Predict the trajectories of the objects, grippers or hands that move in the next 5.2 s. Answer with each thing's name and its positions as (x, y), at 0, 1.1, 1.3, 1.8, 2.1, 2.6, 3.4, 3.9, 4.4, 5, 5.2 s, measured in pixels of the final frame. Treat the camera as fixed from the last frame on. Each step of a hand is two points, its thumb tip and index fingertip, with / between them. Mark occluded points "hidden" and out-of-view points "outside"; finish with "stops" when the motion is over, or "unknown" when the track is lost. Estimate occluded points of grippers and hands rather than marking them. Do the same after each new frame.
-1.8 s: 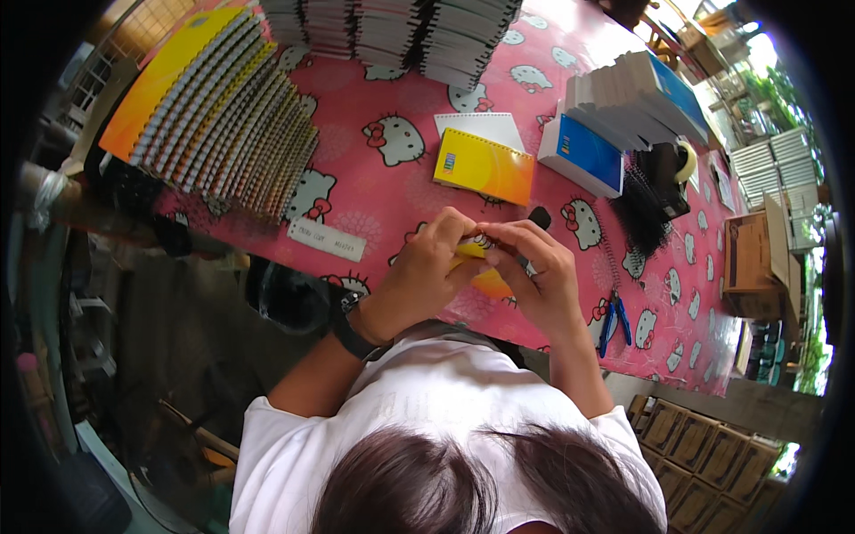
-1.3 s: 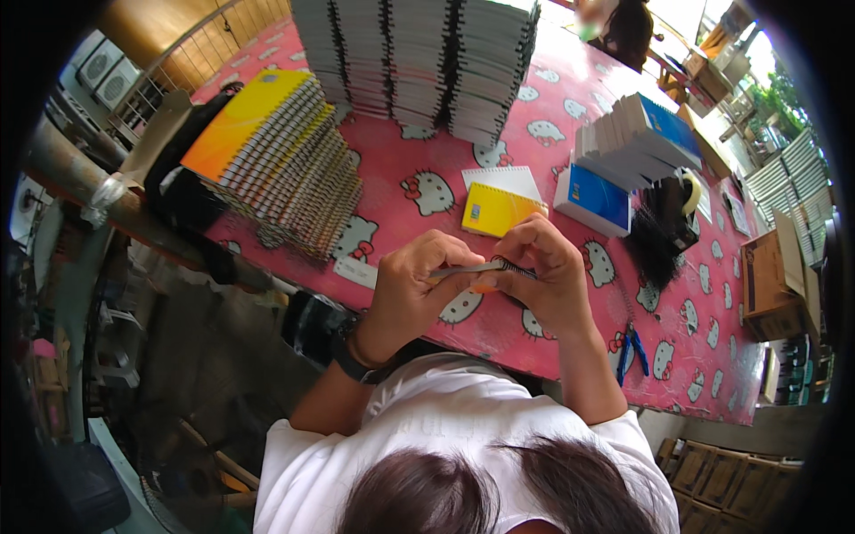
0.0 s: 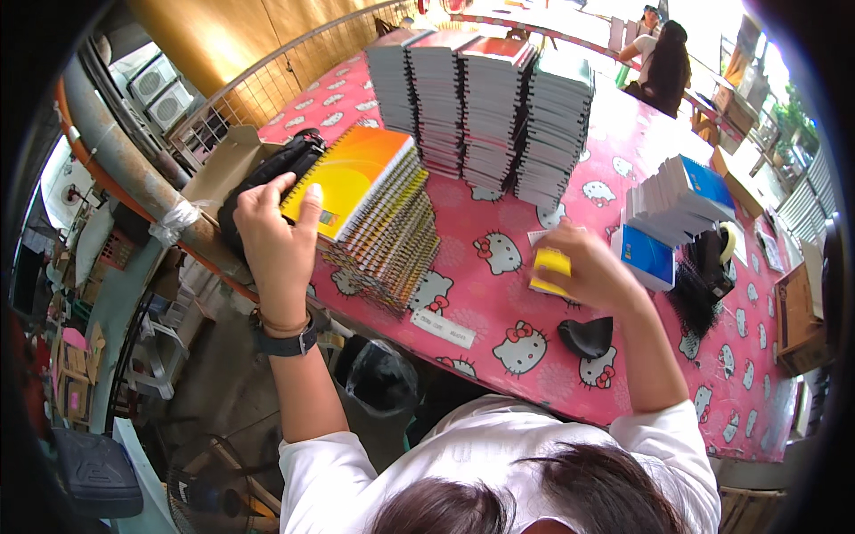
yellow-orange notebook: (347, 180) (366, 172) stops
yellow-orange notebook: (553, 271) (566, 274) (564, 273) (564, 268) (565, 298) (541, 317) (537, 319) stops
black rubber pad: (586, 336) (623, 349) (644, 355) (644, 355) (644, 355) (644, 355) (644, 355) (644, 355) (628, 352) (649, 353) (649, 353)
black spiral coil: (669, 347) (669, 347) (669, 347) (669, 347) (669, 347) (669, 347) (597, 347) (589, 347) (591, 353) stops
left hand: (317, 188)/(296, 169) (567, 295)/(568, 280) (567, 292)/(570, 278) (571, 284)/(580, 265) (561, 294)/(584, 278) (549, 324)/(577, 306) (556, 327)/(576, 317) (578, 342)/(579, 326) (568, 337)/(574, 327) stops
right hand: (540, 282)/(538, 253) (607, 357)/(617, 338) (606, 323)/(610, 310) (592, 277)/(592, 271) (592, 319)/(594, 305) (615, 315)/(621, 288) (592, 340)/(591, 326) (631, 337)/(643, 320) (626, 344)/(636, 326) (593, 346)/(592, 339) (597, 339)/(595, 332)

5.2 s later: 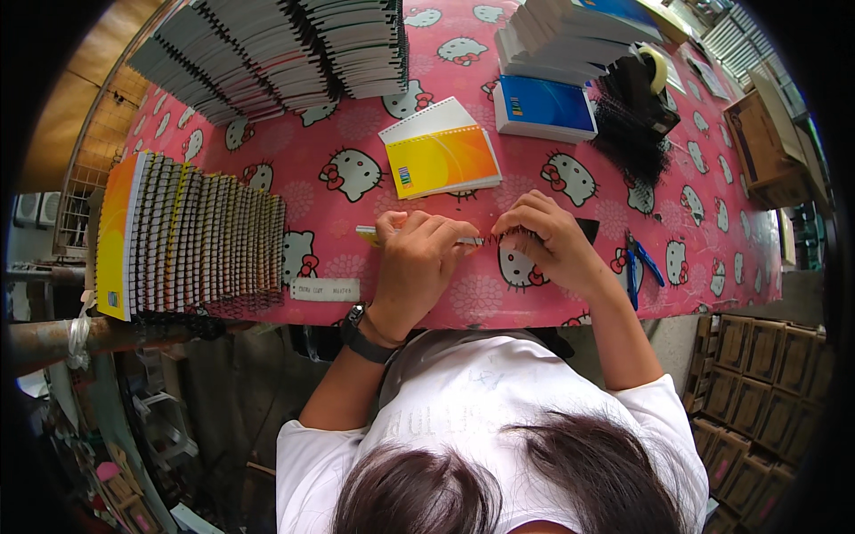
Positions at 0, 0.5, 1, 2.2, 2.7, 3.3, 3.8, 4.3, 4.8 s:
yellow-orange notebook: (421, 238) (420, 244) (420, 247) (436, 263) (437, 262) (445, 259) (462, 256) (467, 259) (449, 268)
black rubber pad: (584, 232) (584, 232) (563, 218) (483, 237) (462, 240) (452, 243) (533, 197) (568, 210) (568, 210)
black spiral coil: (514, 239) (511, 247) (512, 247) (511, 288) (505, 283) (479, 266) (468, 246) (497, 246) (481, 253)
left hand: (465, 246)/(472, 232) (473, 248)/(476, 229) (474, 254)/(474, 236) (453, 268)/(437, 216) (442, 271)/(407, 244) (446, 264)/(414, 240) (447, 262)/(421, 240) (463, 260)/(447, 246) (453, 268)/(437, 255)
right hand: (503, 235)/(497, 226) (586, 219)/(595, 202) (572, 217)/(587, 185) (503, 268)/(486, 243) (487, 257)/(470, 236) (462, 254)/(449, 229) (530, 228)/(536, 195) (469, 262)/(470, 232) (452, 270)/(457, 245)

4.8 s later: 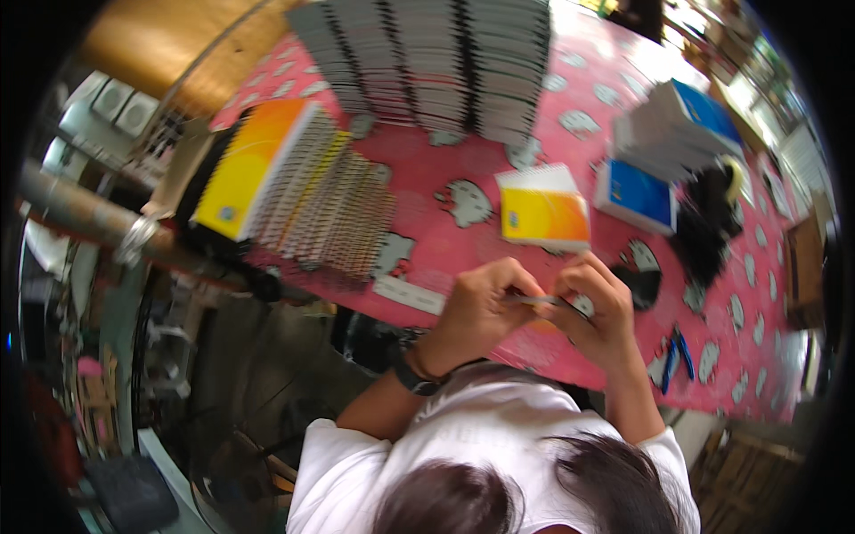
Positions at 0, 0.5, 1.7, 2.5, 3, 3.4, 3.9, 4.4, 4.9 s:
yellow-orange notebook: (537, 307) (405, 210) (250, 148) stops
yellow-orange notebook: (544, 218) (544, 218) (544, 218) (548, 214) (549, 214) (538, 163) (519, 284) (521, 290) (535, 277)
black rubber pad: (637, 287) (637, 287) (646, 302) (656, 310) stops
black spiral coil: (561, 304) (481, 206) (253, 169) hidden hidden hidden hidden hidden hidden
left hand: (537, 309)/(529, 294) (370, 270)/(328, 223) (551, 250)/(561, 218) (543, 247)/(554, 216) (548, 242)/(553, 218) (526, 170)/(530, 159) (505, 282)/(485, 226) (501, 294)/(509, 269) (528, 284)/(555, 273)
right hand: (540, 309)/(552, 289) (465, 128)/(447, 103) (612, 312)/(618, 296) (582, 271)/(586, 256) (578, 268)/(583, 248) (578, 253)/(571, 246) (552, 292)/(567, 251) (549, 289)/(554, 277) (673, 248)/(679, 239)

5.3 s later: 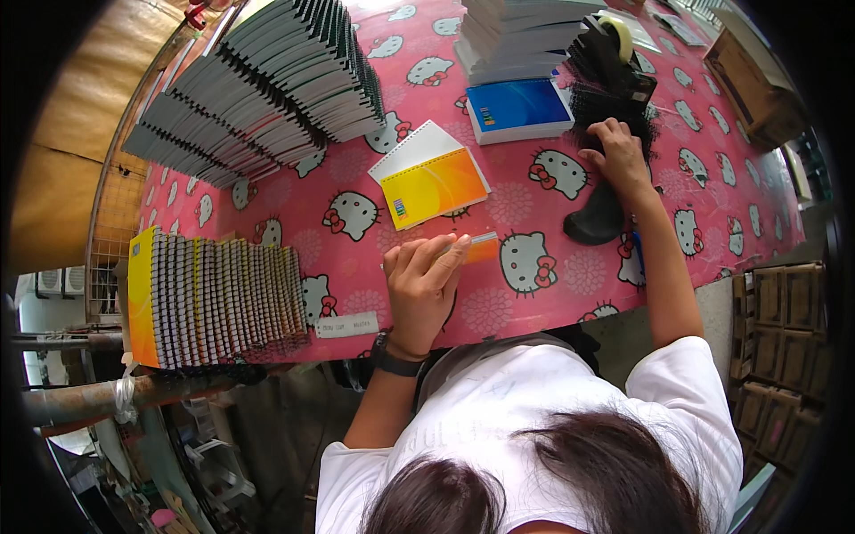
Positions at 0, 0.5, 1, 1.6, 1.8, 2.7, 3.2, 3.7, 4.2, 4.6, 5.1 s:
yellow-orange notebook: (445, 252) (449, 251) (449, 251) (450, 251) (449, 251) (452, 252) (451, 262) (452, 261) (451, 260) (451, 260) (455, 268)
black spiral coil: hidden (624, 133) (537, 228) (533, 235) (533, 240) (539, 251) (535, 253) (533, 259) (533, 258) (533, 259) (540, 266)
left hand: (457, 258)/(468, 237) (459, 256)/(473, 237) (474, 251)/(473, 239) (473, 251)/(473, 242) (472, 251)/(473, 241) (474, 256)/(478, 246) (478, 265)/(481, 259) (479, 264)/(482, 256) (476, 263)/(483, 257) (479, 263)/(481, 256) (507, 274)/(504, 257)
right hand: (590, 144)/(595, 133) (615, 113)/(619, 103) (518, 239)/(507, 226) (511, 243)/(507, 236) (509, 248)/(501, 235) (524, 266)/(526, 251) (520, 263)/(517, 249) (523, 260)/(513, 253) (532, 261)/(512, 247) (529, 271)/(503, 237) (513, 277)/(491, 229)

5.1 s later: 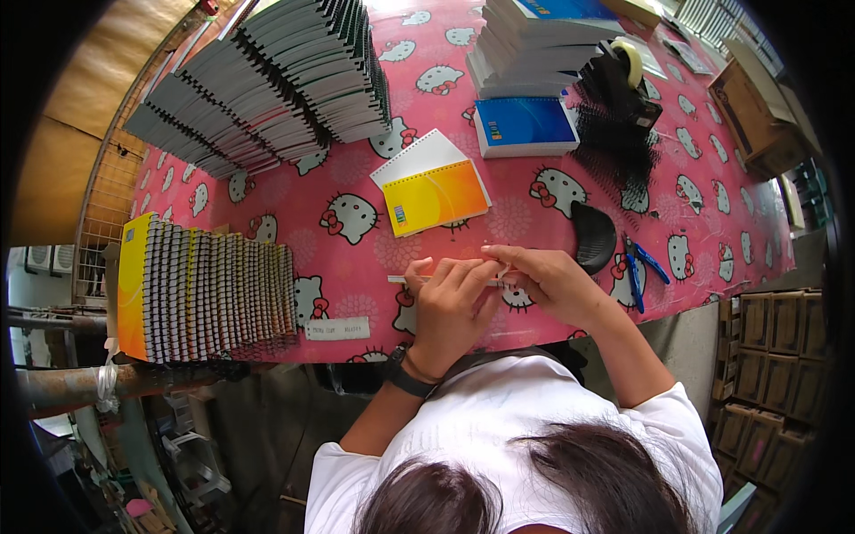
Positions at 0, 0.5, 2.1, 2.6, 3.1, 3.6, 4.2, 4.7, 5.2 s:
yellow-orange notebook: (448, 280) (445, 281) (462, 278) (463, 276) (497, 275) (470, 274) (371, 283) (152, 271) (129, 287)
black rubber pad: (593, 236) (584, 240) (481, 248) (456, 240) (543, 221) (562, 217) stops
black spiral coil: (530, 282) (545, 289) (505, 294) (463, 279) (501, 263) (491, 262) hidden hidden hidden
left hand: (497, 289)/(496, 272) (498, 287)/(490, 275) (465, 285)/(422, 263) (466, 288)/(425, 263) (474, 277)/(456, 258) (467, 277)/(450, 266) (379, 288)/(354, 263) (120, 325)/(107, 326) (448, 218)/(437, 187)
right hand: (503, 291)/(484, 244) (588, 282)/(576, 226) (491, 260)/(474, 243) (454, 261)/(449, 230) (528, 257)/(533, 218) (461, 282)/(461, 255) (375, 302)/(351, 275) (426, 210)/(411, 172) (504, 230)/(496, 214)

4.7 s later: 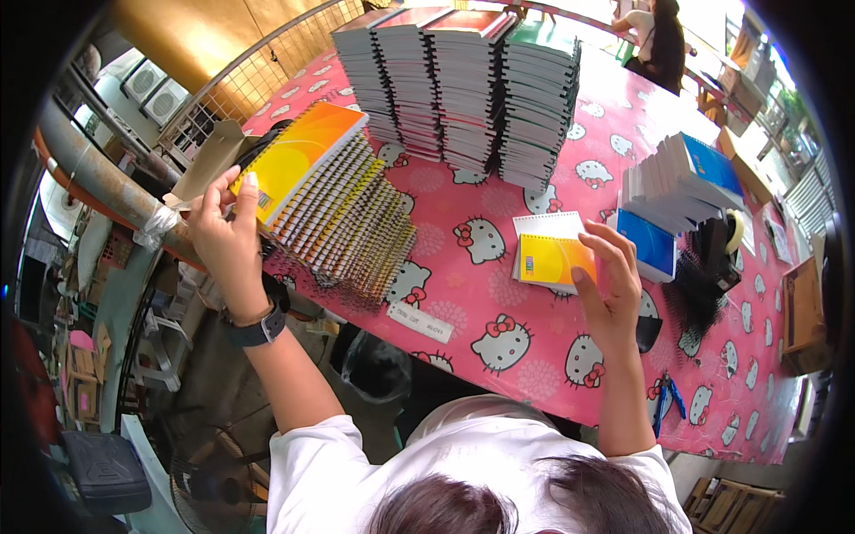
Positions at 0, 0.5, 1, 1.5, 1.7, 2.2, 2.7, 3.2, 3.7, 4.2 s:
yellow-orange notebook: (556, 260) (556, 260) (563, 258) (564, 258) (561, 252) (564, 293) (556, 310) (552, 312) (551, 320) (552, 321)
left hand: (247, 177)/(228, 168) (561, 286)/(568, 258) (556, 290)/(559, 261) (558, 283)/(558, 262) (561, 261)/(558, 250) (539, 302)/(539, 257) (541, 311)/(563, 289) (558, 323)/(576, 317) (567, 331)/(577, 324) (569, 328)/(573, 324)
right hand: (574, 269)/(582, 236) (598, 317)/(599, 302) (600, 327)/(601, 315) (594, 324)/(595, 311) (588, 303)/(583, 289) (584, 311)/(587, 288) (566, 325)/(571, 311) (661, 306)/(670, 304) (655, 315)/(660, 308) (662, 336)/(665, 323)

